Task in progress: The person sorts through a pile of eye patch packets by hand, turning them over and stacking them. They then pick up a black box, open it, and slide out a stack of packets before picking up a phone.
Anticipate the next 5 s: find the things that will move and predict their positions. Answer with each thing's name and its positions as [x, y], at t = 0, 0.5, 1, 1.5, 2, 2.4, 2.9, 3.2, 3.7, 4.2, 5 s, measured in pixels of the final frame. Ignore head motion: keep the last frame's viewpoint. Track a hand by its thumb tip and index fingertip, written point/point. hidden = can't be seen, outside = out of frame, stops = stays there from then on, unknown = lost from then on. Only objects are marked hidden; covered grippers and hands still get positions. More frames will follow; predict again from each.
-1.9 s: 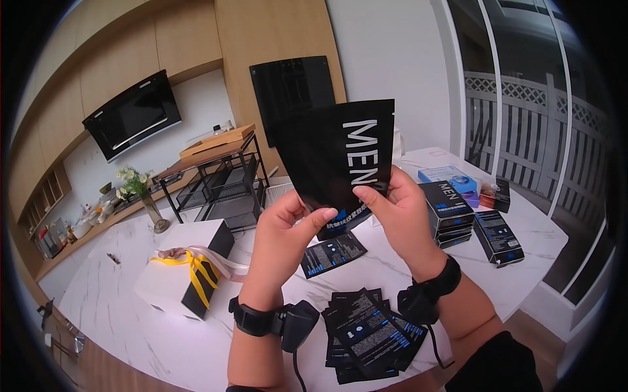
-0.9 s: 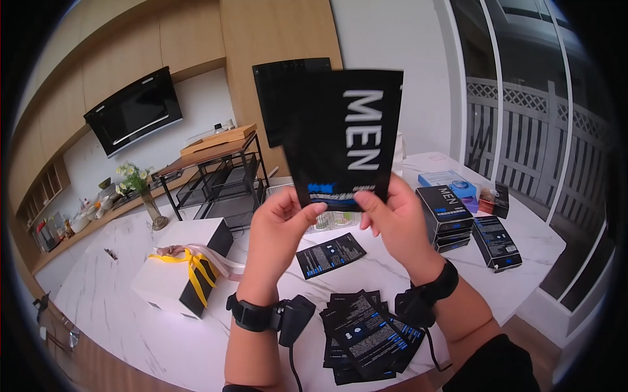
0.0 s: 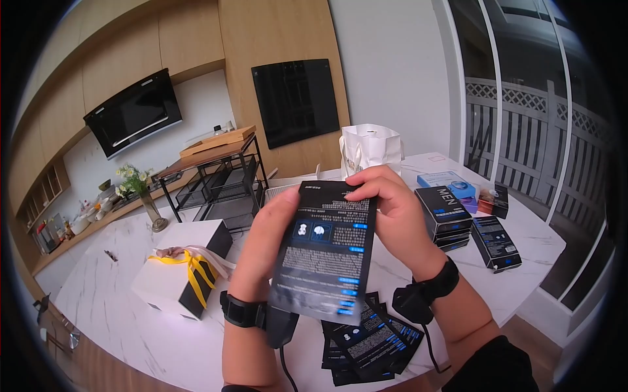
black MEN eye patch packet: [325, 249] [336, 220] [334, 216] [323, 218] [324, 201] [329, 202] [322, 204] [326, 202] [341, 184] [342, 184] [362, 162]
left hand: [301, 194]/[311, 188] [326, 208]/[320, 198] [320, 207]/[317, 202] [313, 205]/[309, 198] [318, 207]/[313, 194] [318, 208]/[312, 195] [316, 209]/[310, 198] [316, 208]/[309, 195] [317, 203]/[318, 198] [318, 204]/[316, 204] [334, 207]/[335, 206]
right hand: [355, 207]/[351, 196] [354, 197]/[351, 190] [351, 205]/[354, 200] [337, 225]/[341, 213] [341, 215]/[346, 204] [349, 207]/[352, 193] [338, 223]/[347, 212] [345, 216]/[345, 199] [346, 205]/[343, 188] [339, 222]/[333, 204] [369, 187]/[368, 177]

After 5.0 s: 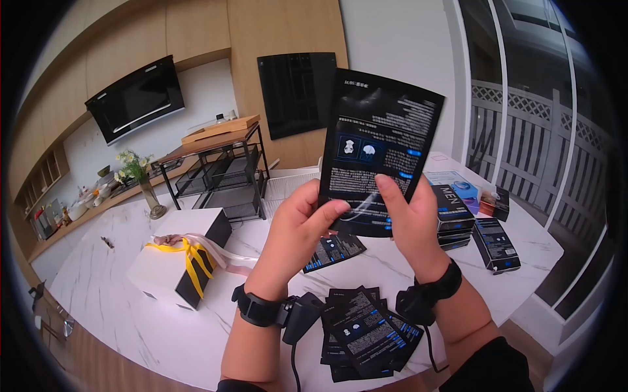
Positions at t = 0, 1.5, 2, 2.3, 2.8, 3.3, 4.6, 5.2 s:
black MEN eye patch packet: [378, 152] [326, 204] [351, 265] [356, 319] [360, 335] stops
black MEN eye patch packet: [337, 249] [337, 249] [337, 249] [339, 244] [338, 245] [336, 239] [368, 208] [355, 236]
left hand: [345, 197]/[345, 197] [300, 178]/[295, 165] [320, 205]/[327, 207] [328, 263]/[318, 238] [334, 268]/[321, 246] [320, 253]/[319, 243] [335, 195]/[332, 184] [330, 196]/[324, 190]
right hand: [381, 179]/[379, 169] [343, 221]/[336, 210] [351, 235]/[342, 219] [346, 292]/[331, 284] [345, 286]/[343, 269] [341, 290]/[340, 271] [376, 181]/[374, 175] [366, 196]/[366, 191]

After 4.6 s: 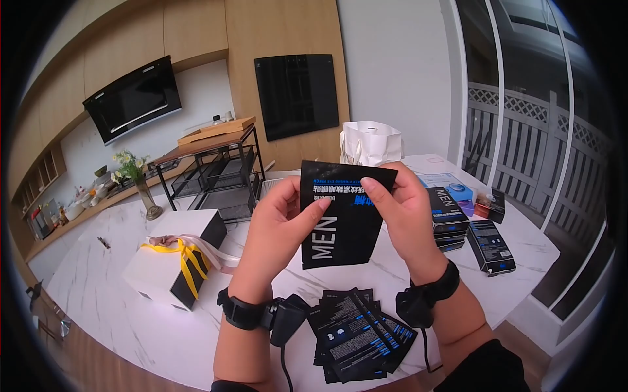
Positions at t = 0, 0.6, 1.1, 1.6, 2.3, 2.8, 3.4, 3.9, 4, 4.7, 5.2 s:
black MEN eye patch packet: [343, 213] [336, 237] [329, 236] [339, 232] [327, 206] [340, 203] [343, 180] [341, 185] [329, 192] [337, 164] [344, 162]
left hand: [326, 198]/[323, 187] [321, 199]/[316, 193] [316, 200]/[312, 197] [329, 206]/[322, 203] [319, 199]/[313, 189] [321, 205]/[315, 194] [326, 195]/[319, 185] [322, 196]/[316, 193] [315, 193]/[309, 191] [317, 187]/[311, 176] [333, 208]/[328, 197]
right hand: [367, 184]/[365, 178] [357, 199]/[357, 193] [346, 216]/[350, 209] [363, 196]/[366, 191] [343, 216]/[346, 201] [355, 195]/[355, 180] [357, 192]/[356, 172] [356, 194]/[360, 181] [340, 218]/[345, 205] [355, 193]/[354, 174] [360, 187]/[364, 183]

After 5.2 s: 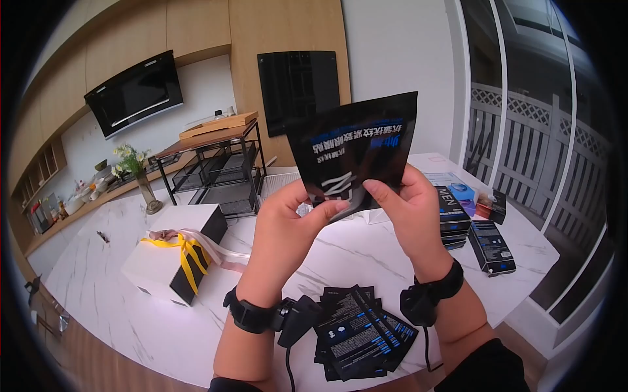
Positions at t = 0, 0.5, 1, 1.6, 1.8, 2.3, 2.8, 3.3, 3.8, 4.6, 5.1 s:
black MEN eye patch packet: [353, 157] [343, 152] [333, 157] [351, 144] [336, 184] [348, 148] [368, 129] [342, 236] [344, 219] [344, 212] [347, 191]
left hand: [339, 204]/[333, 193] [335, 196]/[329, 182] [326, 195]/[319, 188] [339, 216]/[337, 198] [327, 202]/[319, 198] [344, 212]/[337, 208] [327, 196]/[325, 189] [326, 198]/[328, 187] [333, 193]/[329, 185] [328, 190]/[327, 191] [326, 192]/[322, 185]
right hand: [366, 183]/[370, 179] [370, 185]/[366, 167] [353, 198]/[356, 188] [370, 180]/[368, 168] [354, 199]/[362, 202] [368, 185]/[366, 168] [385, 174]/[385, 154] [358, 215]/[352, 201] [372, 183]/[371, 176] [370, 187]/[370, 180] [367, 187]/[364, 175]

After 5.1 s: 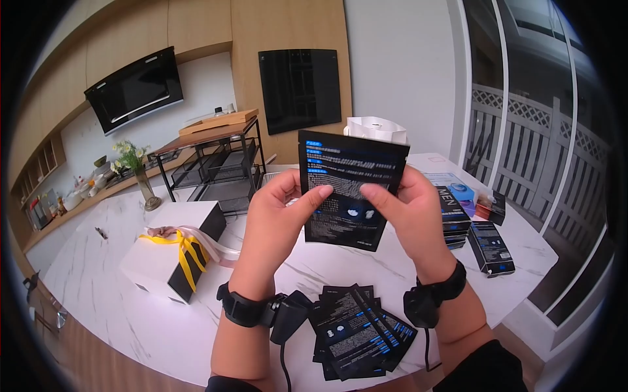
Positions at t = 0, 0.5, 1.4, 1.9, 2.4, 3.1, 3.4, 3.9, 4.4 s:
black MEN eye patch packet: [349, 189] [349, 193] [347, 177] [362, 165] [360, 158] [361, 136] [363, 132] [384, 122] [380, 132]
left hand: [327, 190]/[323, 183] [327, 190]/[322, 185] [328, 190]/[324, 181] [333, 194]/[329, 187] [340, 192]/[336, 182] [342, 198]/[336, 190] [338, 192]/[332, 182] [343, 201]/[333, 202] [351, 215]/[340, 212]
right hand: [369, 185]/[366, 173] [362, 206]/[362, 186] [355, 208]/[352, 187] [373, 187]/[372, 168] [375, 187]/[375, 159] [371, 188]/[369, 170] [369, 193]/[370, 173] [380, 187]/[378, 169] [384, 179]/[382, 164]

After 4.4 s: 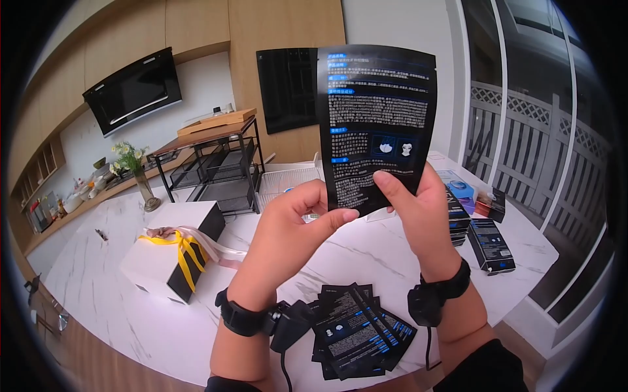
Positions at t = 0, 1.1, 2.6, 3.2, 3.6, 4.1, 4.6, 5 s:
black MEN eye patch packet: [376, 129] [365, 311] hidden hidden hidden hidden hidden hidden
stack of black eye patch packets: [361, 330] [361, 330] [322, 267] [330, 263] [320, 253] [287, 260] [329, 273] [327, 270]
left hand: [347, 213]/[336, 211] [284, 327]/[281, 312] [324, 273]/[297, 244] [325, 276]/[316, 253] [333, 287]/[308, 260] [294, 271]/[307, 265] [327, 282]/[326, 275] [317, 277]/[321, 268]
right hand: [380, 177]/[378, 162] [381, 318]/[381, 285] [331, 282]/[335, 255] [335, 283]/[338, 255] [335, 286]/[336, 258] [322, 305]/[320, 271] [337, 278]/[341, 255] [346, 267]/[355, 247]

